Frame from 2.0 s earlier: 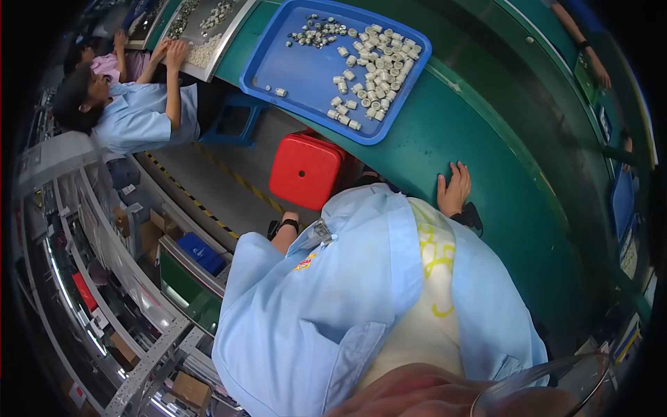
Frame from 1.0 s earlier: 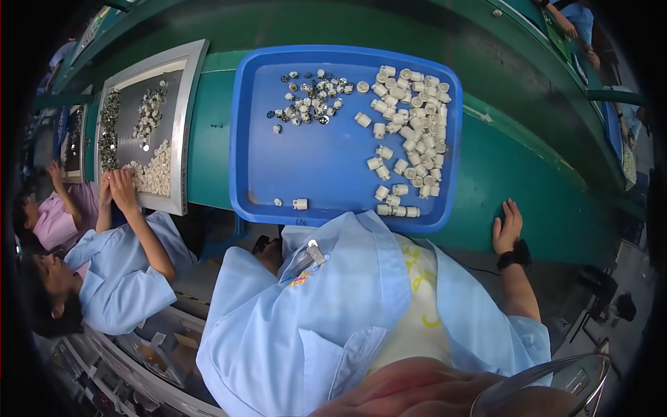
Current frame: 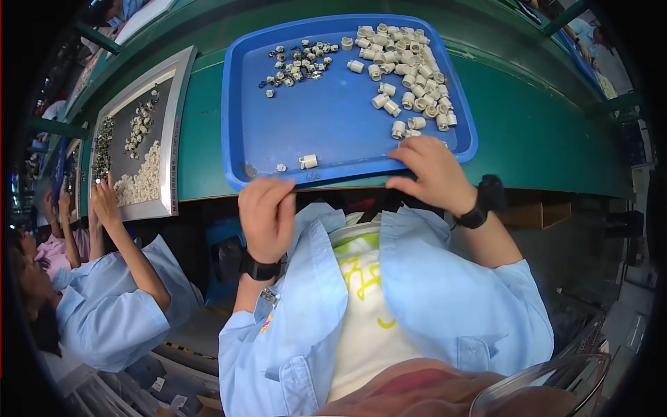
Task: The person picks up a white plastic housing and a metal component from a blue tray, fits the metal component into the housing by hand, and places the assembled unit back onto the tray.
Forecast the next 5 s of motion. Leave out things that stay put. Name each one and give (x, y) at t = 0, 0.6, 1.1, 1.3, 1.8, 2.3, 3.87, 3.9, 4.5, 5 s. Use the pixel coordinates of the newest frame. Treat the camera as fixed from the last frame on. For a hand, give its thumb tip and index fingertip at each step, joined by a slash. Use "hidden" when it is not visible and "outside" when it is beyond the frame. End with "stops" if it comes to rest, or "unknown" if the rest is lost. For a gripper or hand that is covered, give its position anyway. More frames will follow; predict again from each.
blue plastic tray: (347, 102) (353, 131) (383, 124) stops
white plastic housing: (355, 66) (355, 66) (365, 66) (368, 66) (332, 92) (340, 86) (400, 58) (401, 59) (402, 61) (396, 59)
small metal component: hidden hidden hidden hidden hidden (382, 79) (400, 65) (401, 66) (400, 74) (406, 78)
left hand: (283, 197)/(279, 182) (342, 189)/(344, 171) (329, 140)/(334, 131) (322, 120)/(325, 108) (326, 94)/(333, 93) (335, 97)/(339, 91) (392, 63)/(400, 73) (391, 64)/(400, 74) (393, 72)/(402, 82) (400, 84)/(402, 86)
right hand: (402, 173)/(397, 157) (420, 188)/(415, 173) (374, 82)/(371, 70) (373, 84)/(367, 68) (355, 91)/(347, 72) (386, 84)/(386, 76) (414, 73)/(405, 46) (415, 72)/(406, 45) (408, 71)/(400, 65) (412, 78)/(403, 66)

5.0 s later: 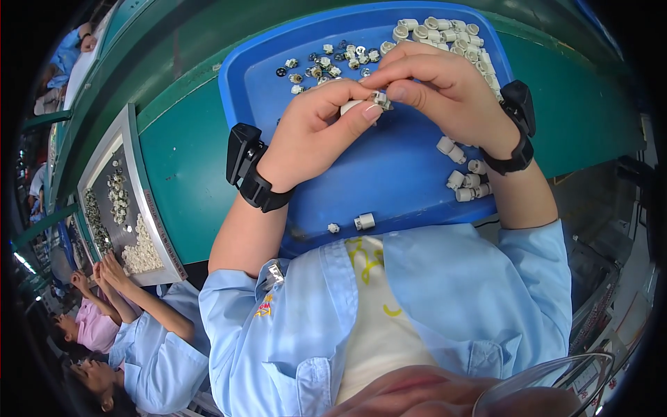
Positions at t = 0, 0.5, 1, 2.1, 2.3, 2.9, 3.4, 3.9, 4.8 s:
white plastic housing: (355, 108) (357, 103) (358, 102) (347, 94) (345, 95) (344, 97) (345, 101) (343, 106) (348, 115)
small metal component: (381, 100) (387, 102) (374, 100) (370, 94) (368, 94) (367, 97) (369, 99) (367, 104) (368, 113)
left hand: (374, 112)/(379, 106) (373, 101)/(381, 94) (346, 74)/(361, 82) (363, 115)/(358, 73) (360, 117)/(355, 75) (363, 120)/(354, 76) (371, 127)/(361, 83) (373, 130)/(364, 88) (380, 132)/(362, 100)
right hand: (390, 100)/(375, 85) (402, 109)/(393, 93) (389, 107)/(382, 88) (390, 106)/(391, 90) (388, 107)/(386, 90) (385, 109)/(382, 84) (390, 109)/(387, 87) (385, 114)/(391, 102) (381, 110)/(370, 94)

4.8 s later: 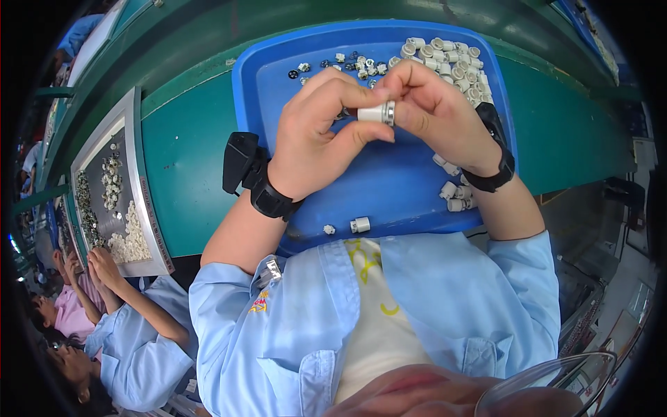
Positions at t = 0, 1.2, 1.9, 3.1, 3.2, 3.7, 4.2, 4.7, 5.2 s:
white plastic housing: (372, 113) outside hidden hidden hidden hidden hidden hidden hidden
small metal component: (390, 113) outside hidden hidden hidden hidden hidden hidden hidden
white plastic housing: hidden (415, 76) (389, 76) (387, 134) (382, 126) (384, 119) (380, 126) (380, 126) (382, 138)
small metal component: hidden (343, 86) (366, 72) (385, 105) (386, 106) (382, 100) (387, 98) (381, 101) (388, 115)
left hand: (391, 135)/(377, 104) (361, 87)/(358, 77) (358, 76)/(363, 71) (384, 113)/(397, 111) (378, 107)/(391, 101) (374, 108)/(388, 90) (374, 111)/(383, 96) (373, 108)/(381, 100) (381, 119)/(386, 124)
right hand: (395, 114)/(386, 99) (418, 78)/(413, 60) (390, 96)/(384, 70) (396, 121)/(389, 106) (398, 115)/(393, 99) (403, 114)/(401, 98) (402, 110)/(406, 99) (399, 116)/(402, 105) (399, 122)/(392, 101)

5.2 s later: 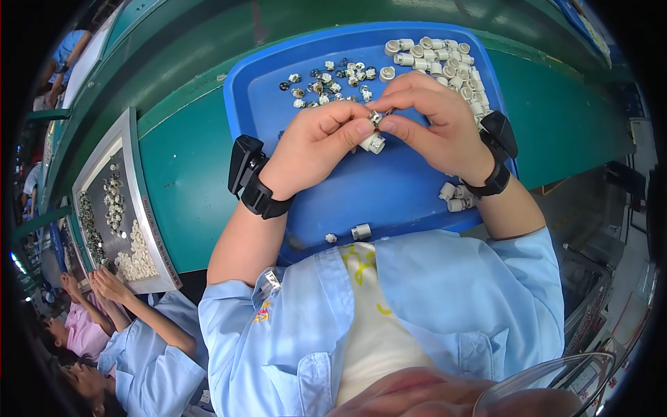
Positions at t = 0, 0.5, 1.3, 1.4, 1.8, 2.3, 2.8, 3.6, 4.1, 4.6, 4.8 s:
white plastic housing: (372, 143) (370, 137) (373, 143) (369, 135) (357, 110) (358, 113) (360, 118) (361, 125) (361, 129) (354, 124) (366, 133)
small metal component: (375, 119) (371, 111) (377, 119) (384, 108) (377, 109) (377, 112) (379, 118) (380, 124) (380, 130) (374, 123) (382, 133)
left hand: (369, 124)/(375, 128) (365, 117)/(376, 121) (369, 124)/(378, 128) (364, 112)/(375, 114) (356, 108)/(362, 89) (370, 132)/(371, 92) (375, 137)/(347, 103) (376, 144)/(342, 132) (379, 151)/(341, 138) (374, 148)/(335, 134) (382, 156)/(346, 140)
right hand: (387, 125)/(378, 105) (397, 117)/(383, 104) (387, 127)/(375, 110) (395, 117)/(383, 99) (391, 120)/(381, 100) (394, 124)/(383, 105) (398, 129)/(386, 108) (394, 137)/(385, 114) (394, 142)/(389, 123) (397, 142)/(386, 125) (399, 133)/(388, 125)

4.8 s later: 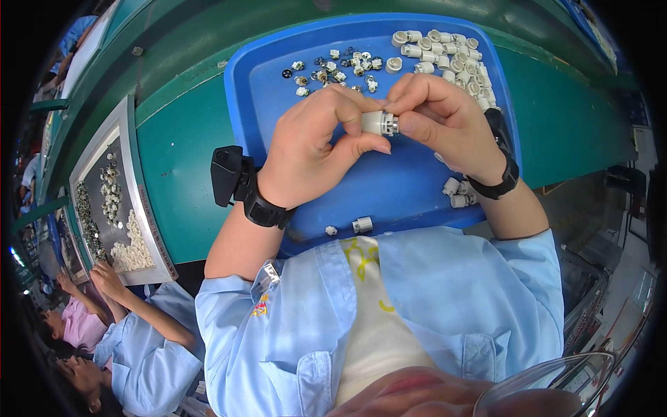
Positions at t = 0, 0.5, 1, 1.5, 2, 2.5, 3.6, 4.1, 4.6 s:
white plastic housing: (372, 123) (382, 138) (376, 121) (376, 110) (382, 127) (390, 141) (404, 141) (384, 103) (348, 54)
small metal component: (390, 124) (392, 139) (393, 119) (394, 110) (390, 140) (396, 150) (411, 154) (397, 109) (366, 42)
left hand: (388, 147)/(351, 130) (385, 158)/(380, 150) (388, 150)/(354, 109) (381, 135)/(359, 89) (377, 129)/(370, 51) (387, 159)/(403, 82) (392, 146)/(404, 91) (377, 106)/(383, 69) (365, 90)/(369, 77)
right hand: (407, 125)/(395, 116) (406, 143)/(382, 111) (404, 119)/(375, 95) (393, 133)/(377, 91) (387, 155)/(378, 106) (386, 178)/(371, 123) (398, 173)/(382, 122) (384, 121)/(383, 83) (368, 67)/(334, 32)

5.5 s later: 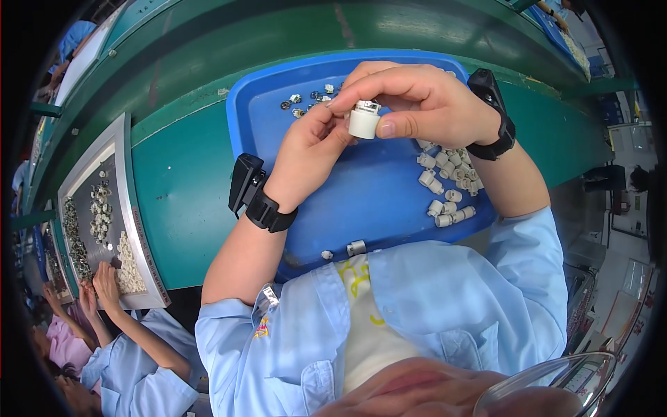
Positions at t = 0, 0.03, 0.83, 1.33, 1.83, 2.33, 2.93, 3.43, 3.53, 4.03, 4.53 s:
white plastic housing: (363, 124) (363, 124) (407, 140) (450, 254) (448, 242) (497, 211) (494, 209) (496, 212) (495, 214) (495, 215) (510, 213)
small metal component: (367, 106) (367, 106) (415, 127) (451, 249) (477, 226) (497, 207) (493, 205) (495, 208) (494, 209) (495, 209) (507, 208)
left hand: (352, 125)/(358, 112) (352, 125)/(358, 112) (355, 120)/(362, 115) (347, 111)/(354, 105) (339, 110)/(344, 104) (327, 115)/(331, 110) (328, 116)/(333, 112) (333, 120)/(336, 115) (335, 121)/(338, 116) (332, 121)/(338, 114) (332, 114)/(336, 112)
right hand: (382, 138)/(338, 110) (382, 137)/(339, 110) (421, 156)/(391, 131) (448, 263)/(451, 246) (446, 245)/(449, 234) (496, 211)/(496, 203) (500, 210)/(495, 206) (498, 214)/(496, 204) (496, 216)/(495, 206) (495, 217)/(497, 207) (521, 216)/(513, 204)

